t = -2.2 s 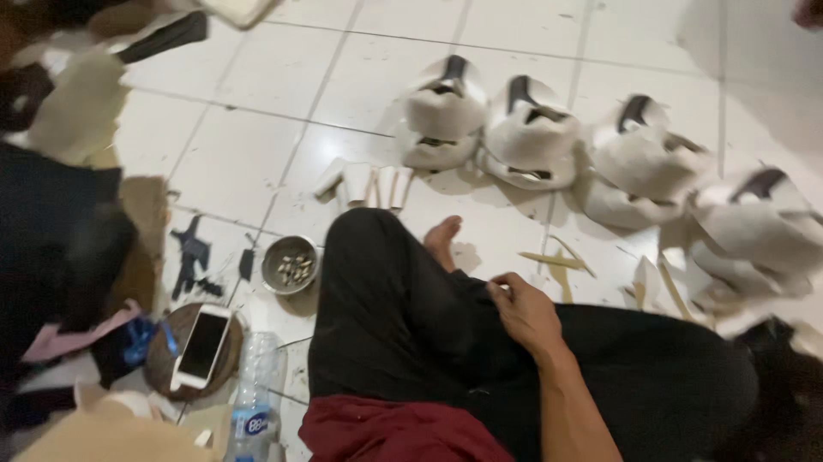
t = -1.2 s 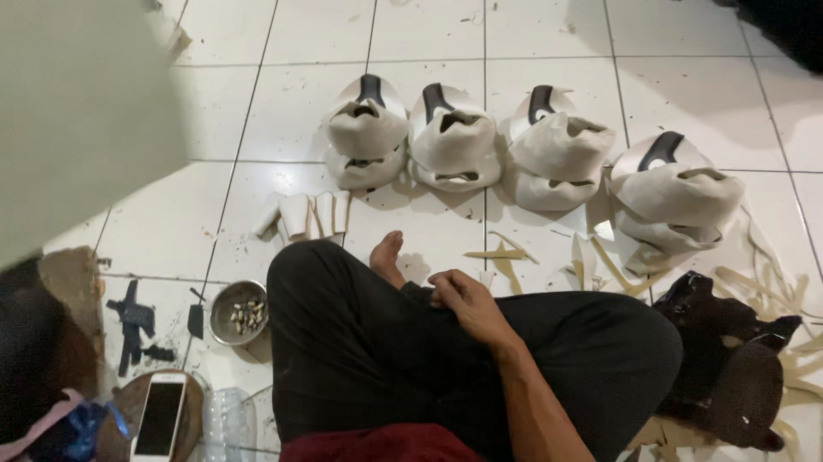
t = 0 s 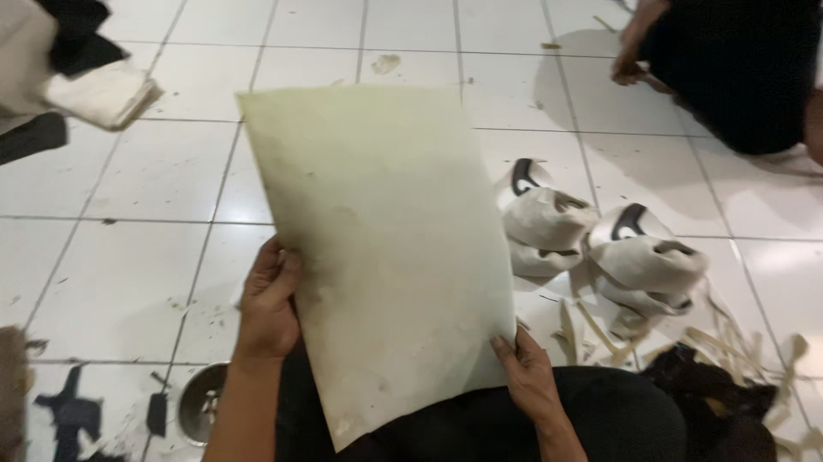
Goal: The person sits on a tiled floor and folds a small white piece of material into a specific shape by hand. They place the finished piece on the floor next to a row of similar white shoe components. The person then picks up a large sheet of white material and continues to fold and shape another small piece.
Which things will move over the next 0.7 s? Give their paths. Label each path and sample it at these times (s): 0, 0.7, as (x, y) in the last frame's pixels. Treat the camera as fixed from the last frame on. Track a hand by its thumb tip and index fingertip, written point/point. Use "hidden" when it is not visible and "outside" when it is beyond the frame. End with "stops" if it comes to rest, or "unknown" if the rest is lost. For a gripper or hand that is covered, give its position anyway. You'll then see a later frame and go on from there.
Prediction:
large off-white foam sheet: (383, 257) (595, 208)
left hand: (296, 259)/(297, 233) (434, 309)/(445, 282)
right hand: (497, 338)/(496, 323) (570, 355)/(548, 311)

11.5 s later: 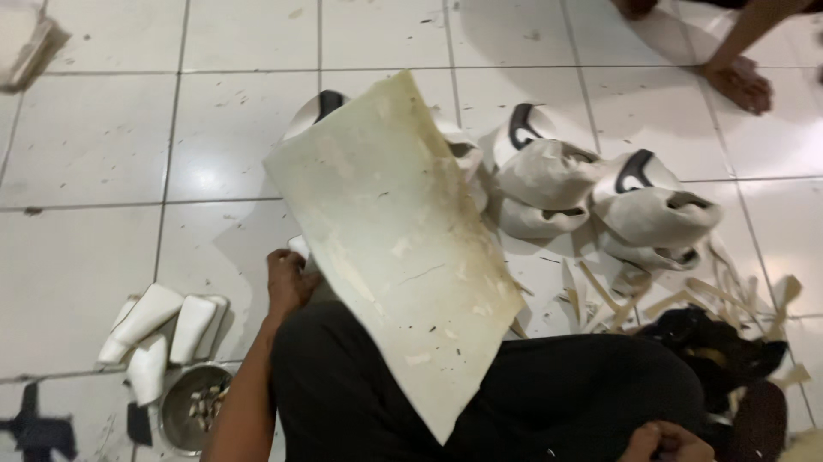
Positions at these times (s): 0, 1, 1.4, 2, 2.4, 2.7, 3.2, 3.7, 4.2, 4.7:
small white shoe tongue piece: (300, 248) (370, 338) (535, 406) (537, 412) (562, 419) (541, 415) (513, 452) outside outside outside
left hand: (318, 275)/(306, 267) (363, 333)/(341, 316) (504, 426)/(495, 408) (512, 430)/(513, 402) outside/(538, 431) (518, 439)/(513, 418) outside/(527, 441) outside/(518, 442) outside outside
right hand: (648, 428)/(643, 426) (625, 422)/(623, 407) (544, 426)/(538, 419) (544, 455)/(530, 419) (577, 417)/(566, 397) (563, 425)/(549, 398) (532, 434)/(530, 412) (516, 449)/(517, 441) outside outside

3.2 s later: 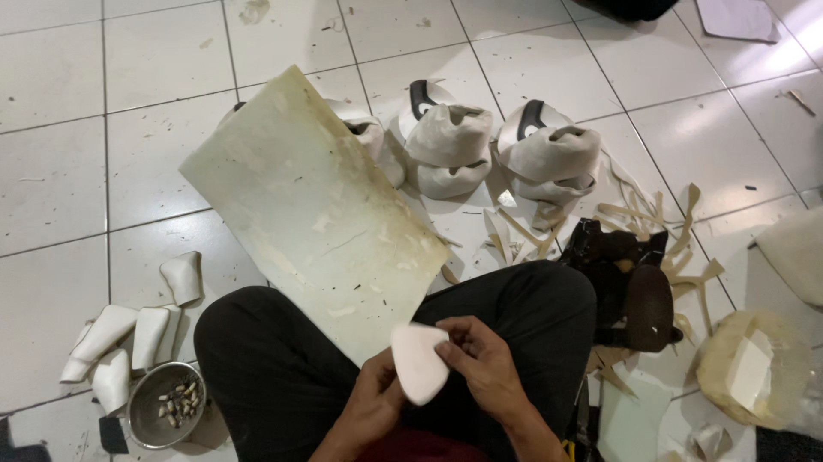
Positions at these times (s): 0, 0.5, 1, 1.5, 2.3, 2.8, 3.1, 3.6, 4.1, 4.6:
small white shoe tongue piece: (419, 361) (434, 404) (440, 412) (399, 416) (406, 415) (420, 415) (419, 418) (428, 422) (411, 425) (422, 420)
left hand: (417, 369)/(432, 349) (425, 377)/(431, 357) (422, 396)/(412, 392) (419, 402)/(413, 392) (419, 388)/(417, 376) (428, 406)/(417, 381) (432, 392)/(420, 384) (434, 419)/(426, 397) (427, 408)/(414, 401) (430, 416)/(424, 402)
right hand: (439, 345)/(438, 329) (426, 360)/(429, 355) (417, 379)/(419, 375) (422, 405)/(432, 396) (429, 393)/(447, 387) (433, 399)/(422, 345) (427, 411)/(421, 366) (437, 410)/(425, 375) (429, 419)/(420, 380) (435, 408)/(433, 376)

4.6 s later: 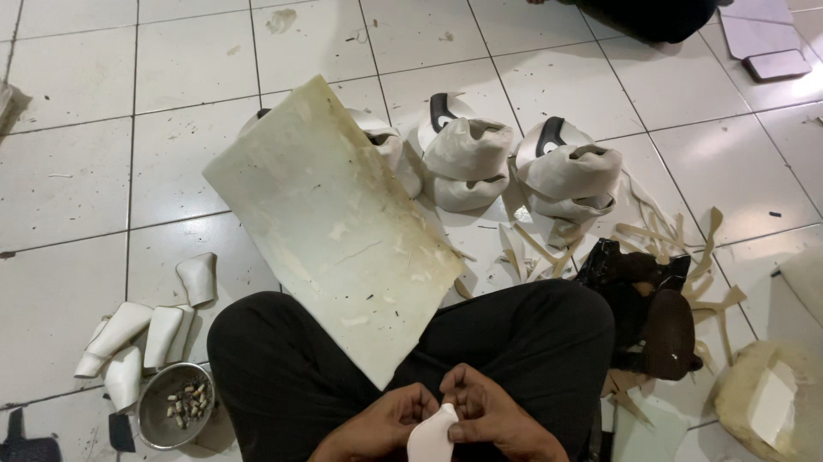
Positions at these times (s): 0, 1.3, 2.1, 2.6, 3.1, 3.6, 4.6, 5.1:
small white shoe tongue piece: (432, 436) (427, 435) (434, 423) (447, 423) (454, 414) (448, 433) (431, 428) (435, 416)
left hand: (440, 433)/(435, 417) (441, 422)/(446, 425) (447, 410)/(446, 412) (448, 419)/(447, 413) (451, 399)/(443, 399) (446, 427)/(446, 417) (432, 417)/(429, 408) (429, 397)/(429, 397)
right hand: (446, 425)/(444, 391) (442, 427)/(436, 400) (440, 427)/(437, 391) (441, 410)/(457, 392) (444, 401)/(443, 376) (455, 436)/(463, 414) (437, 401)/(456, 403) (442, 396)/(452, 396)

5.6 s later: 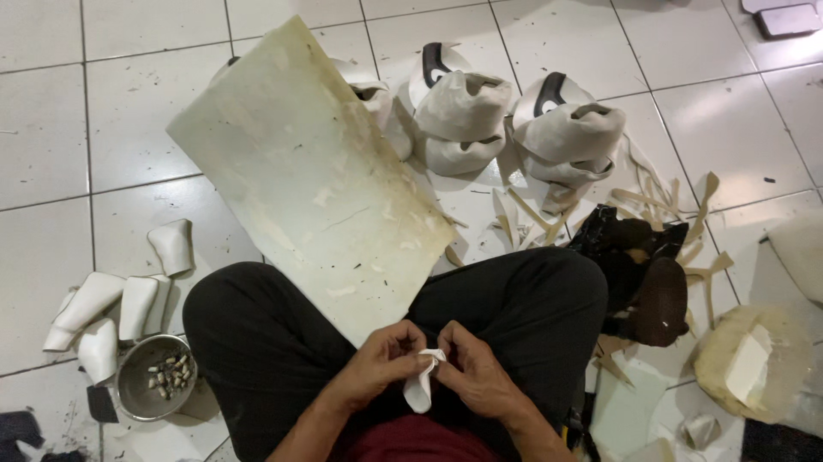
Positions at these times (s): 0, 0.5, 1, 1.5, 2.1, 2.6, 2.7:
small white shoe tongue piece: (422, 380) (425, 371) (434, 349) (454, 367) (442, 354) stops
left hand: (432, 357)/(422, 355) (422, 362)/(428, 346) (431, 342)/(433, 338) (456, 383)/(441, 365) (436, 356)/(431, 352) (455, 373)/(437, 356) (448, 364)/(432, 359)
right hand: (428, 358)/(446, 358) (430, 370)/(442, 368) (440, 346)/(448, 346) (447, 357)/(462, 351) (446, 347)/(440, 336) (449, 334)/(449, 340) (444, 337)/(446, 340)

